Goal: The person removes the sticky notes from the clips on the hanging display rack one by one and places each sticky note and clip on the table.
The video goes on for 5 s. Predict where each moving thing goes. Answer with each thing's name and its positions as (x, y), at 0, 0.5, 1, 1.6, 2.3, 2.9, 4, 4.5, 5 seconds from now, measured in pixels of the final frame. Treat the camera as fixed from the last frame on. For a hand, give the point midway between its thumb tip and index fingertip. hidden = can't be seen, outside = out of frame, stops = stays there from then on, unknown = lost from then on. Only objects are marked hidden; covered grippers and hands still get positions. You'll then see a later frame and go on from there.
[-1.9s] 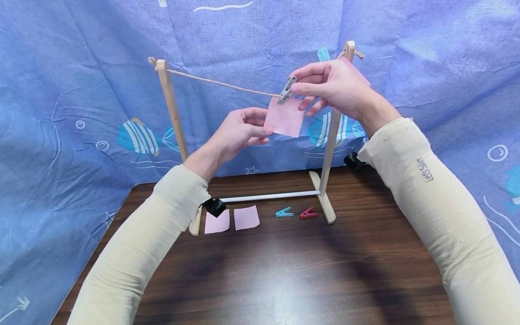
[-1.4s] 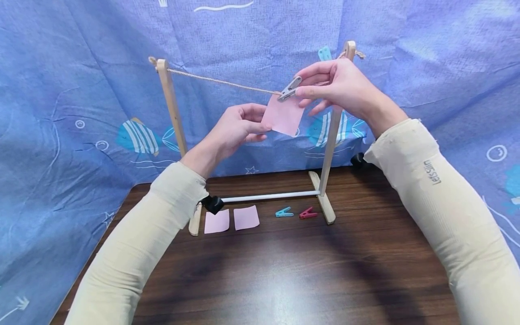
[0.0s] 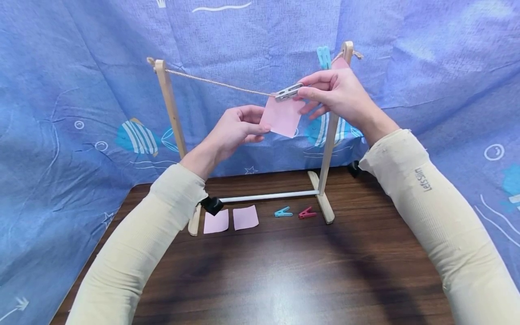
pink sticky note: (281, 116) (276, 117) (259, 126) (244, 155) (225, 201) (219, 241) (218, 247) stops
white-grey clothespin: (288, 92) (287, 90) (293, 91) (299, 115) (295, 197) (307, 223) (309, 227) stops
left hand: (271, 120) (264, 120) (247, 129) (230, 153) (217, 196) (212, 233) (208, 237) (203, 233) (206, 233)
right hand: (299, 88) (299, 86) (306, 90) (312, 118) (305, 200) (313, 224) (316, 229) (316, 227) (317, 222)

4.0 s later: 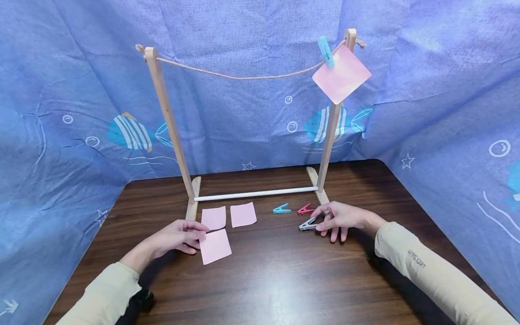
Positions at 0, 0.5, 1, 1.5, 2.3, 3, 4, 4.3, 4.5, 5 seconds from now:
left hand: (204, 236) (200, 232) (202, 231) (209, 228) (225, 222) (240, 206) (247, 127) (258, 121) (271, 130) (285, 112)
right hand: (315, 226) (315, 224) (316, 220) (318, 214) (318, 197) (315, 183) (341, 81) (350, 59) (349, 53) (354, 45)

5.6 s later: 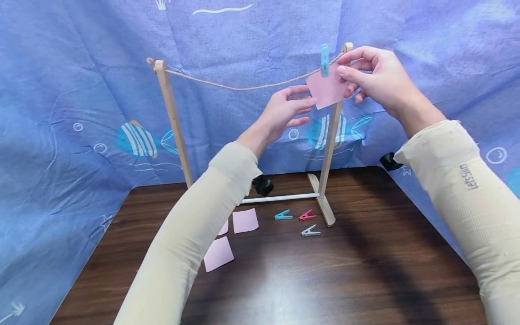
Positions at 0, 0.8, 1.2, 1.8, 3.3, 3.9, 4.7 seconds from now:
pink sticky note: (327, 86) (325, 87) (323, 91) (317, 94) (310, 97) (314, 100) (314, 94)
large light blue clothespin: (325, 60) (325, 60) (325, 60) (323, 67) (329, 78) (329, 79) (329, 71)
left hand: (315, 93) (322, 95) (316, 100) (309, 102) (304, 106) (305, 107) (303, 100)
right hand: (341, 65) (335, 65) (339, 57) (326, 55) (339, 79) (340, 81) (342, 73)

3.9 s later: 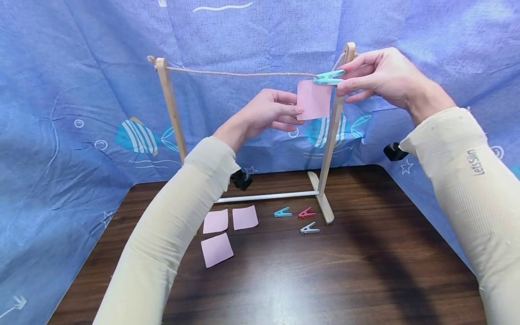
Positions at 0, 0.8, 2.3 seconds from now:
pink sticky note: (314, 99) (313, 93) (278, 116)
large light blue clothespin: (328, 79) (329, 71) (327, 96)
left hand: (305, 106) (303, 99) (263, 117)
right hand: (340, 80) (342, 72) (340, 100)

